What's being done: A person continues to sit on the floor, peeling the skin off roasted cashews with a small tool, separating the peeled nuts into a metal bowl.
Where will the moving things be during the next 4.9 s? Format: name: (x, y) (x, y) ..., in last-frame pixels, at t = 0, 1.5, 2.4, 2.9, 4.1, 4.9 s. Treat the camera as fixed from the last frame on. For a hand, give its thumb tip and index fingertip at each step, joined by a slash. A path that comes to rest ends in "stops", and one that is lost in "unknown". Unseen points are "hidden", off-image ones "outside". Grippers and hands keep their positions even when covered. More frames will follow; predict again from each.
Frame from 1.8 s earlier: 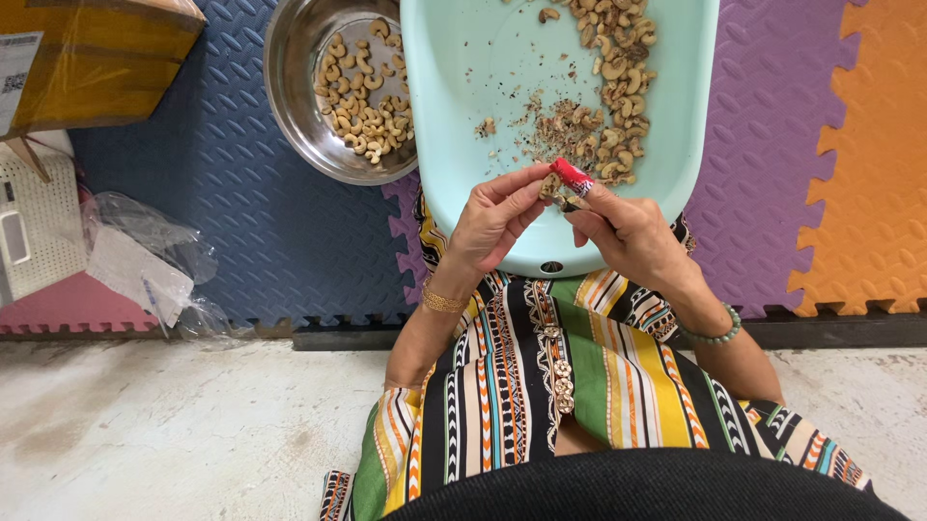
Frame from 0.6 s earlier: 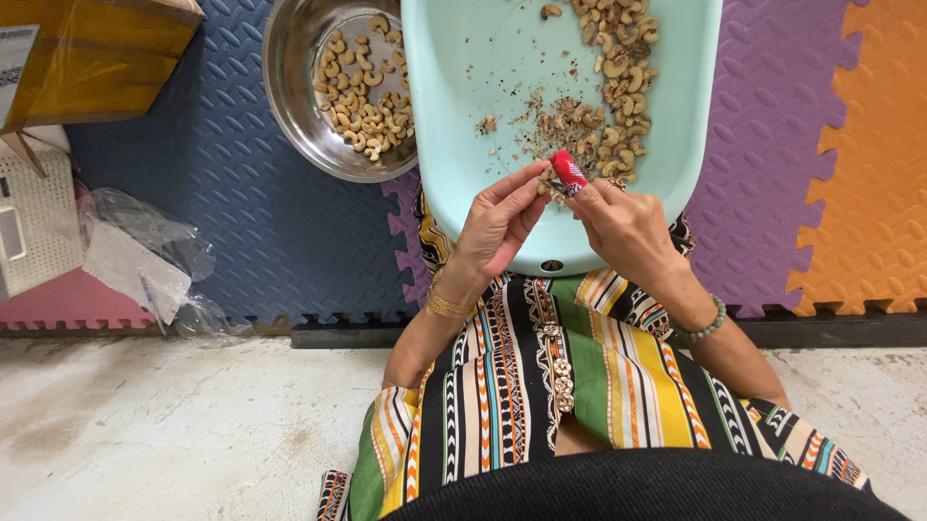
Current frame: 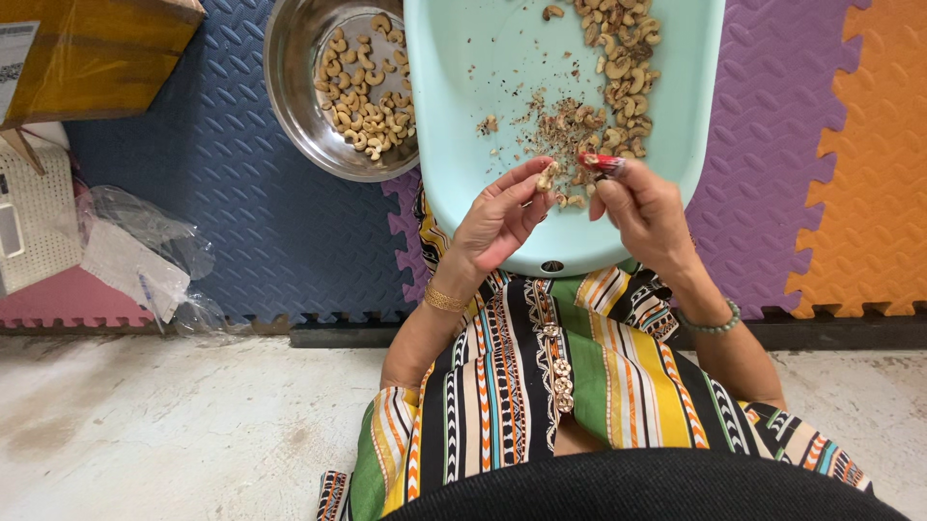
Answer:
small peeling knife: (594, 177) (569, 197) (581, 192) (567, 196) (569, 198) (583, 191)
left hand: (532, 183)/(544, 163) (540, 187)/(549, 164) (539, 184)/(546, 160) (541, 184)/(544, 158) (545, 186)/(550, 160) (548, 193)/(558, 169)
right hand: (604, 182)/(590, 191) (575, 207)/(562, 182) (584, 203)/(562, 179) (575, 207)/(563, 197) (576, 205)/(565, 192) (587, 194)/(574, 195)

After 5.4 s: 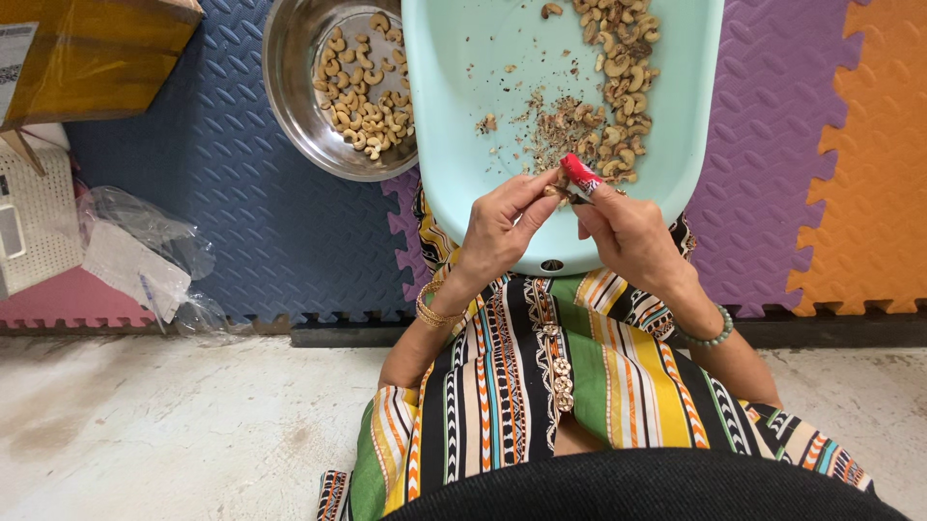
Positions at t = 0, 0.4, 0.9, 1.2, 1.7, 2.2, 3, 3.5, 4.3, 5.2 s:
cashew nut: (556, 187) (555, 189) (558, 195) (555, 192) (558, 193) (551, 175) (551, 173) (547, 169) (554, 181) (546, 187)
left hand: (554, 199)/(559, 164) (552, 202)/(559, 166) (556, 208)/(563, 176) (553, 202)/(560, 171) (558, 205)/(565, 175) (541, 191)/(544, 157) (545, 194)/(542, 159) (540, 191)/(537, 157) (547, 199)/(547, 165) (542, 198)/(543, 165)
right hand: (584, 206)/(572, 187) (581, 211)/(574, 199) (582, 202)/(577, 203) (581, 207)/(578, 207) (584, 200)/(583, 206) (579, 210)/(572, 203) (575, 197)/(573, 199) (571, 202)/(570, 201) (578, 192)/(575, 196) (572, 203)/(571, 204)

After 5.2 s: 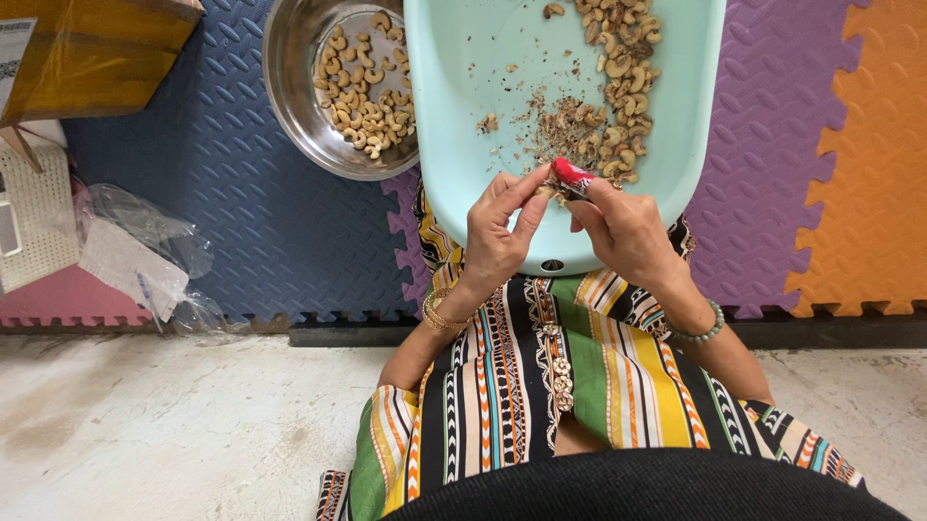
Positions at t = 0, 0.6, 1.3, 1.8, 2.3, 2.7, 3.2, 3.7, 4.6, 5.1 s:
small peeling knife: (569, 194) (565, 197) (567, 200) (571, 195) (569, 192) (581, 194) (568, 199) (583, 193) (570, 211) (572, 213)
right hand: (574, 203)/(573, 204) (573, 209)/(572, 209) (571, 210)/(566, 208) (576, 202)/(573, 205) (570, 199)/(578, 209) (581, 199)/(578, 202) (573, 207)/(575, 206) (583, 196)/(575, 190) (584, 211)/(562, 167) (584, 212)/(560, 171)

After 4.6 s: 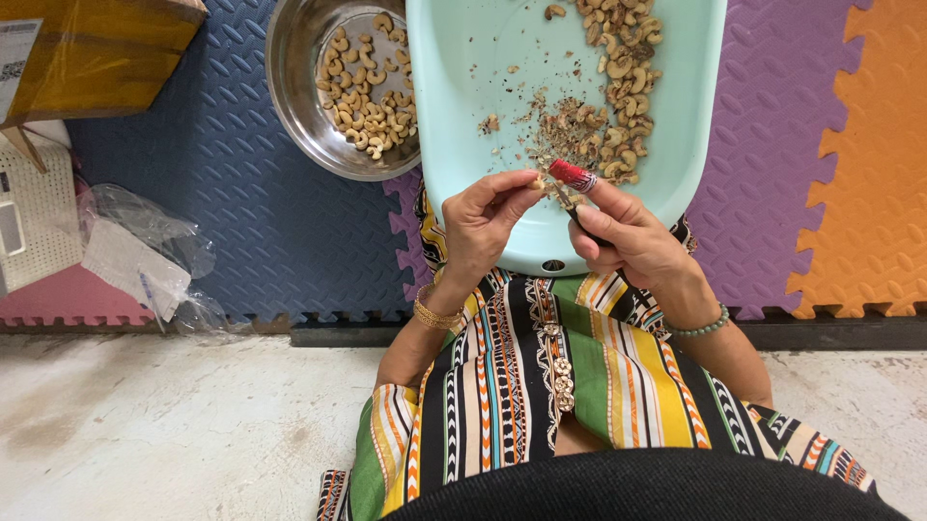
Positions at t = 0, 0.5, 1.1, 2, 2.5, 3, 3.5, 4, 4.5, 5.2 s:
small peeling knife: (571, 210) (573, 212) (574, 209) (569, 210) (568, 203) (565, 200) (564, 193) (582, 190) (654, 149) (637, 166)
left hand: (535, 193)/(532, 174) (538, 194)/(534, 177) (540, 198)/(536, 181) (545, 202)/(539, 183) (546, 191)/(537, 169) (547, 194)/(537, 173) (549, 198)/(534, 181) (547, 188)/(534, 167) (421, 152)/(409, 125) (594, 160)/(604, 141)
right hand: (585, 210)/(563, 167) (585, 212)/(561, 170) (590, 211)/(565, 172) (580, 211)/(564, 174) (577, 205)/(568, 165) (568, 209)/(570, 165) (567, 205)/(562, 174) (578, 197)/(562, 176) (647, 158)/(644, 118) (641, 178)/(625, 165)

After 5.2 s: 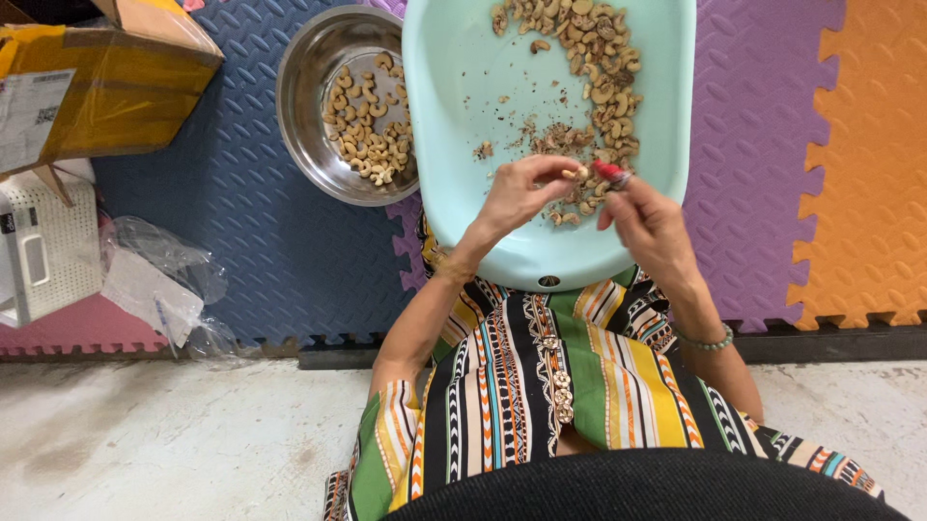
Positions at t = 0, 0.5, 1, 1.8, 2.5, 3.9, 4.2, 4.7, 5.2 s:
small peeling knife: (613, 188) (576, 207) (569, 219) (569, 217) (566, 208) (561, 209) (560, 205) (557, 199) (569, 197)
cashew nut: (577, 172) (553, 183) (554, 194) (554, 201) (549, 196) (545, 195) (542, 193) (540, 192) (538, 186)
left hand: (575, 184)/(582, 167) (547, 191)/(556, 160) (549, 210)/(551, 177) (551, 216)/(556, 181) (549, 209)/(548, 178) (549, 210)/(543, 178) (546, 209)/(538, 179) (541, 207)/(531, 179) (541, 202)/(537, 170)
right hand: (617, 199)/(602, 188) (582, 220)/(569, 196) (576, 231)/(572, 189) (572, 225)/(564, 206) (571, 218)/(562, 205) (571, 223)/(570, 225) (563, 213)/(560, 210) (559, 207)/(553, 205) (571, 204)/(557, 177)

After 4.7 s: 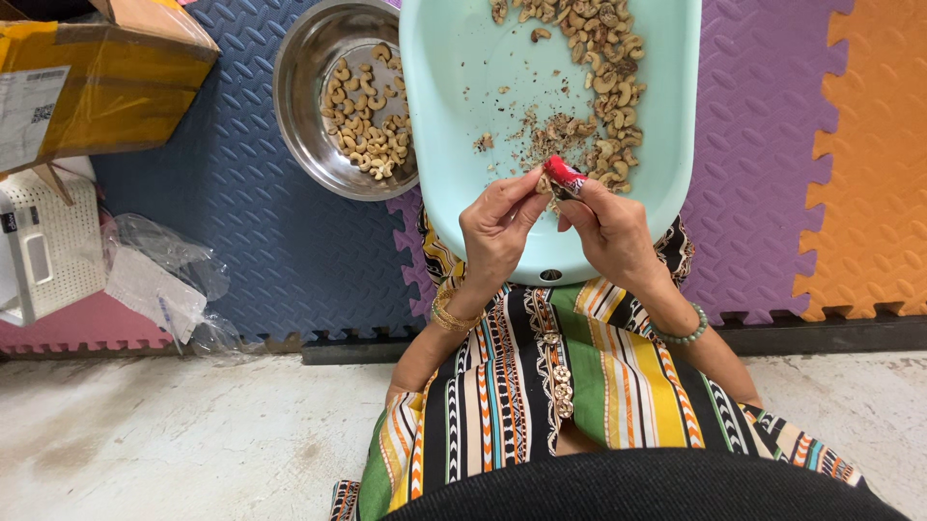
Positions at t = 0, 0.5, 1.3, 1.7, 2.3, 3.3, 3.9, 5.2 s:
left hand: (545, 199)/(534, 171) (545, 194)/(541, 161) (528, 183)/(531, 163) (526, 183)/(530, 166) (526, 182)/(532, 164) (532, 183)/(540, 167) stops
right hand: (564, 200)/(557, 198) (576, 196)/(561, 168) (569, 216)/(572, 226) (567, 212)/(563, 218) (577, 201)/(571, 194) (575, 203)/(562, 178) (561, 211)/(559, 206) (571, 208)/(562, 212)

